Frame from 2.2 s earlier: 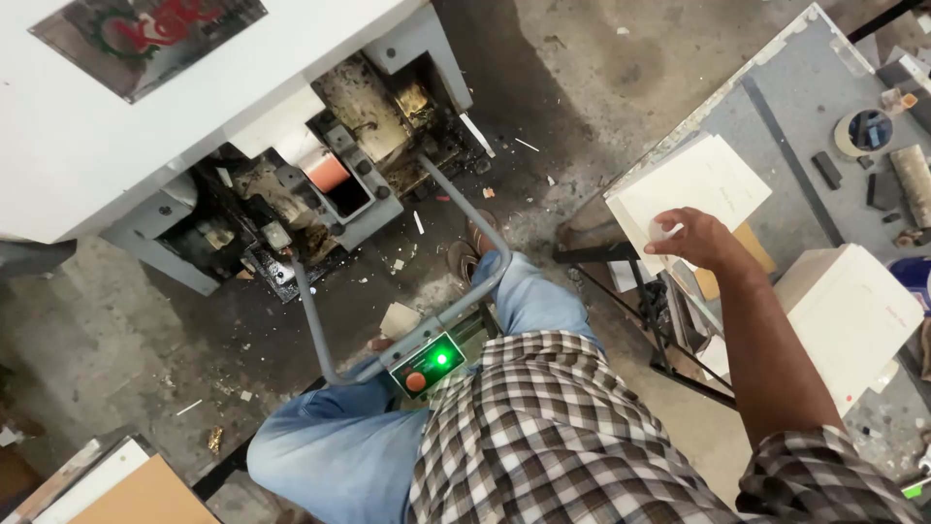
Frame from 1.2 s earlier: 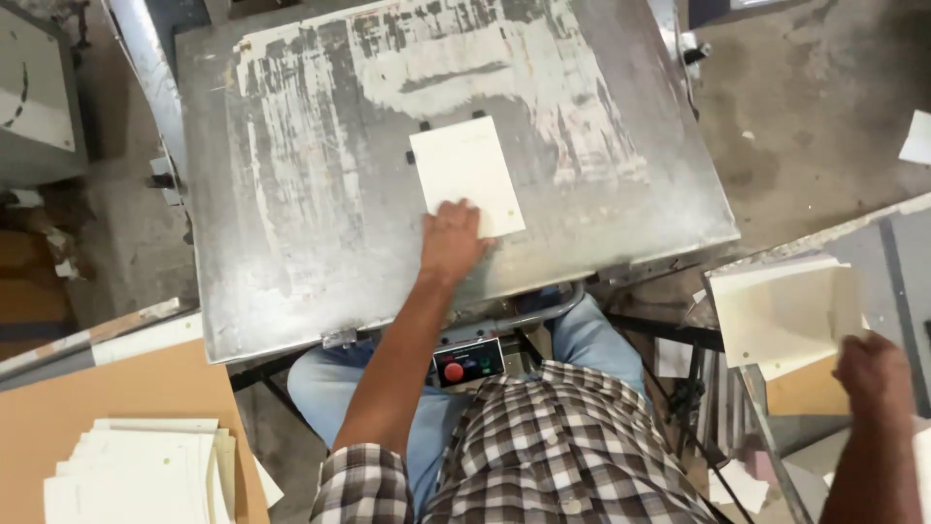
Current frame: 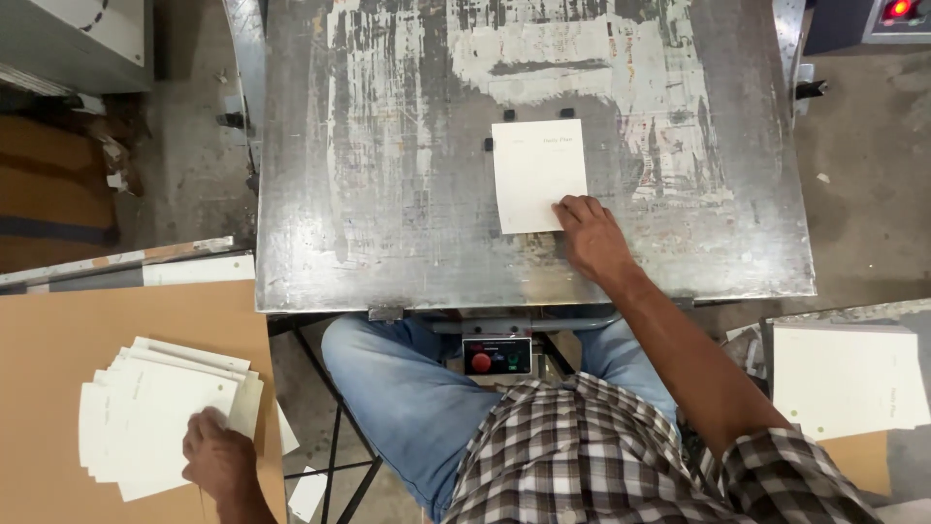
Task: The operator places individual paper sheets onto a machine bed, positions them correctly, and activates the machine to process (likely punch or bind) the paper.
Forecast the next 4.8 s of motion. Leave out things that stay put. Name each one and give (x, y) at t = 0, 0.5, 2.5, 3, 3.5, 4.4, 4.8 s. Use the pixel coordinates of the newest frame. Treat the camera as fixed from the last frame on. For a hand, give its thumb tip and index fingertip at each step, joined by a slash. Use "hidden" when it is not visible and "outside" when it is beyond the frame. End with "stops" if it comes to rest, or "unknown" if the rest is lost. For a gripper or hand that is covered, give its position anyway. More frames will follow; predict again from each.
white paper sheet: (172, 425) (190, 415) (190, 415) (190, 415) (190, 415) hidden hidden
white paper sheet: (540, 175) (538, 176) hidden hidden (563, 184) (176, 406) (180, 424)
white paper sheet: (851, 381) (851, 381) (862, 363) (872, 373) outside (562, 188) (546, 180)
left hand: (224, 431)/(211, 413) (282, 430)/(260, 411) unknown
right hand: (575, 235)/(559, 206) (573, 233)/(558, 206) (775, 379)/(797, 360) (805, 391)/(808, 376) outside (589, 247)/(575, 219) (578, 236)/(563, 212)

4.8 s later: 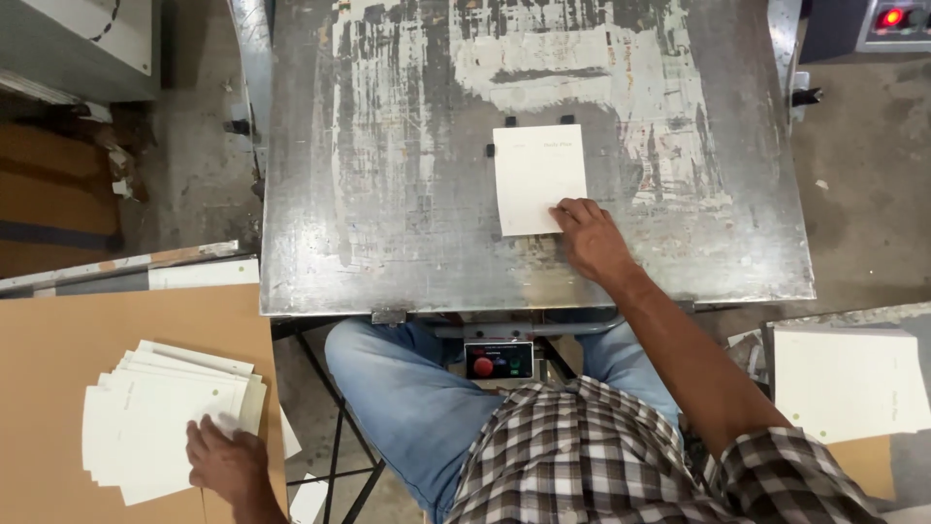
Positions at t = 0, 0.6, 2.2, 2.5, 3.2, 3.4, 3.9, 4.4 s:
white paper sheet: (540, 179) (539, 184) hidden hidden (577, 181) (577, 177) (316, 170) (181, 431)
white paper sheet: (852, 384) (852, 384) (878, 359) (865, 359) (827, 365) outside (604, 214) (553, 179)
left hand: (233, 436)/(207, 422) (358, 439)/(349, 419) unknown
right hand: (572, 236)/(557, 212) (539, 246)/(551, 199) (775, 376)/(797, 361) (768, 375)/(788, 357) (872, 396)/(871, 400) (919, 374)/(914, 366) (615, 273)/(602, 241) (579, 236)/(562, 211)

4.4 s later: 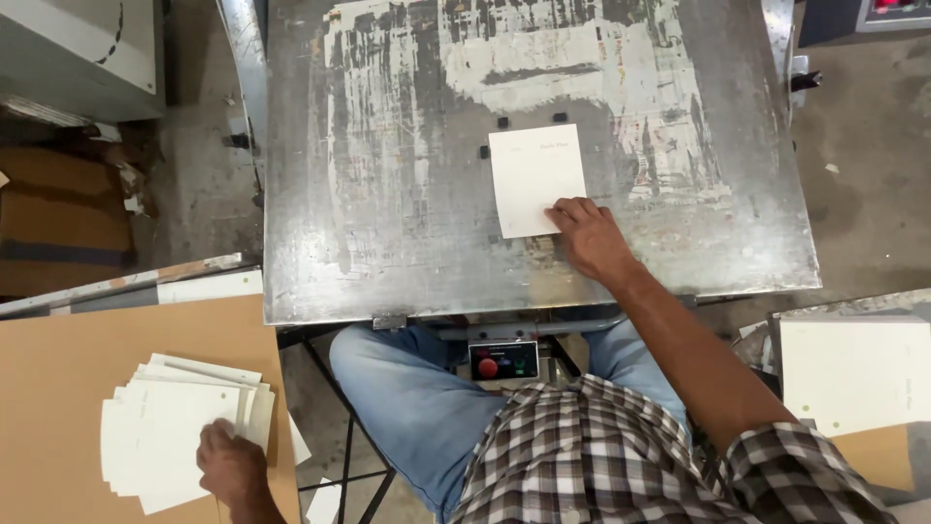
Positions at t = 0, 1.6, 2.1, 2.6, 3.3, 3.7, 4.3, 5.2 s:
white paper sheet: (186, 440) hidden hidden hidden (210, 419) (210, 419) (210, 419) hidden
white paper sheet: (538, 180) hidden hidden hidden (550, 178) (543, 181) (115, 368) (202, 426)
white paper sheet: (858, 376) (858, 376) (887, 348) (874, 350) (837, 365) (893, 271) (555, 188) (533, 185)
right hand: (572, 236)/(553, 211) (660, 276)/(669, 261) (772, 366)/(820, 355) (778, 372)/(804, 348) (860, 384)/(861, 372) (878, 321)/(879, 305) (579, 250)/(563, 221) (554, 246)/(544, 213)

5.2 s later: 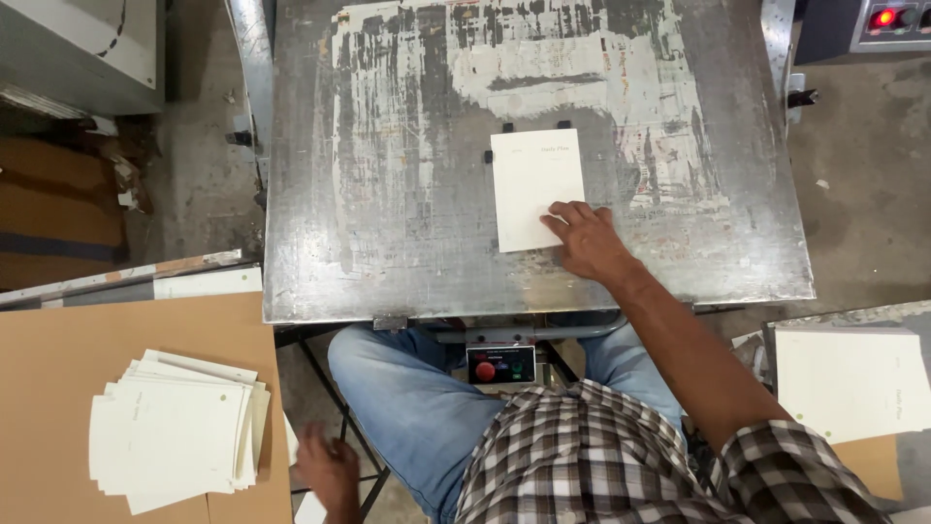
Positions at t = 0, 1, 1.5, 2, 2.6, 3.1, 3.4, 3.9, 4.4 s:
white paper sheet: (538, 189) hidden hidden hidden (559, 152) (548, 180) (466, 170) (163, 411) (184, 428)
white paper sheet: (852, 384) (852, 384) (883, 355) (877, 363) (885, 367) (910, 316) (658, 197) (548, 185) (542, 181)
right hand: (557, 251)/(548, 218) (634, 272)/(640, 255) (764, 373)/(815, 363) (782, 382)/(804, 363) (808, 386)/(814, 370) (892, 344)/(878, 345) (677, 270)/(669, 239) (575, 243)/(560, 217) (569, 240)/(554, 215)

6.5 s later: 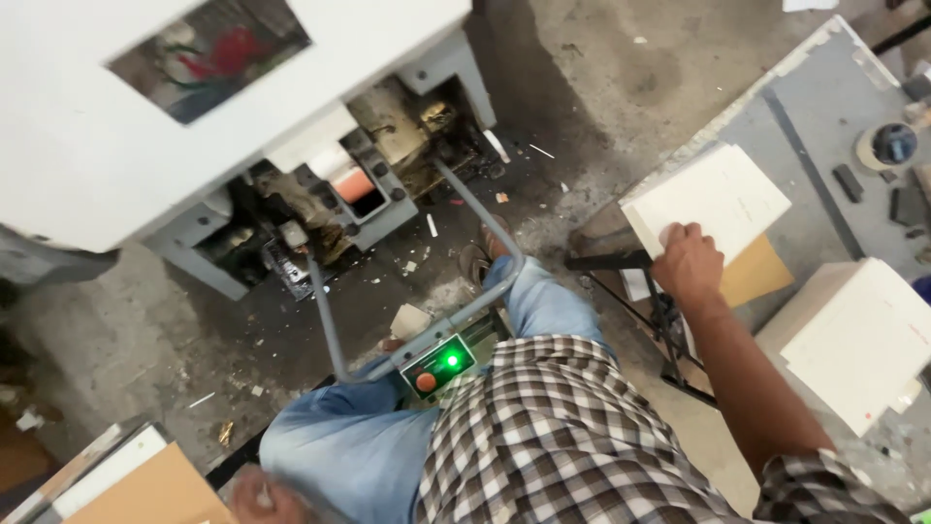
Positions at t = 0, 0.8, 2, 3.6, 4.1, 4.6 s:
white paper sheet: hidden (283, 243) outside hidden hidden hidden
white paper sheet: (710, 208) (756, 153) (326, 225) hidden hidden hidden
white paper sheet: hidden (688, 228) (688, 228) (688, 228) (695, 201) (698, 207)
right hand: (663, 256)/(671, 236) (778, 184)/(778, 180) (412, 245)/(385, 229) (467, 236)/(469, 220) (631, 258)/(661, 226) (648, 258)/(662, 222)

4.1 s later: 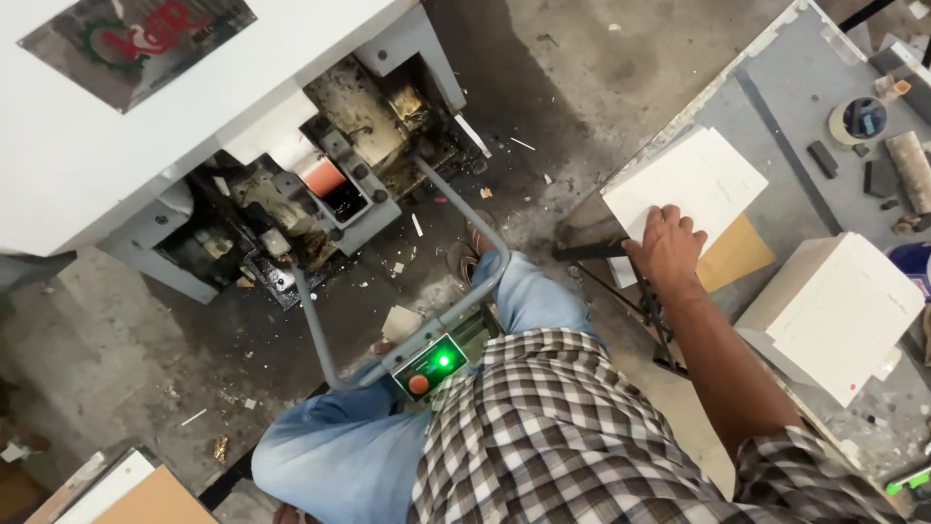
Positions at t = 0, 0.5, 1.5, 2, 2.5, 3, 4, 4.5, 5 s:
white paper sheet: hidden hidden (333, 208) outside outside outside hidden hidden hidden
white paper sheet: (688, 189) (691, 196) (724, 172) (389, 217) (328, 227) (325, 225) hidden hidden hidden
white paper sheet: hidden hidden (678, 227) (678, 227) (678, 227) (678, 227) (678, 227) (703, 189) (702, 195)
right hand: (625, 249)/(654, 215) (642, 248)/(655, 212) (727, 194)/(718, 190) (457, 249)/(429, 231) (410, 247)/(379, 237) (404, 245)/(373, 236) (496, 226)/(497, 201) (641, 248)/(667, 214) (652, 251)/(663, 218)

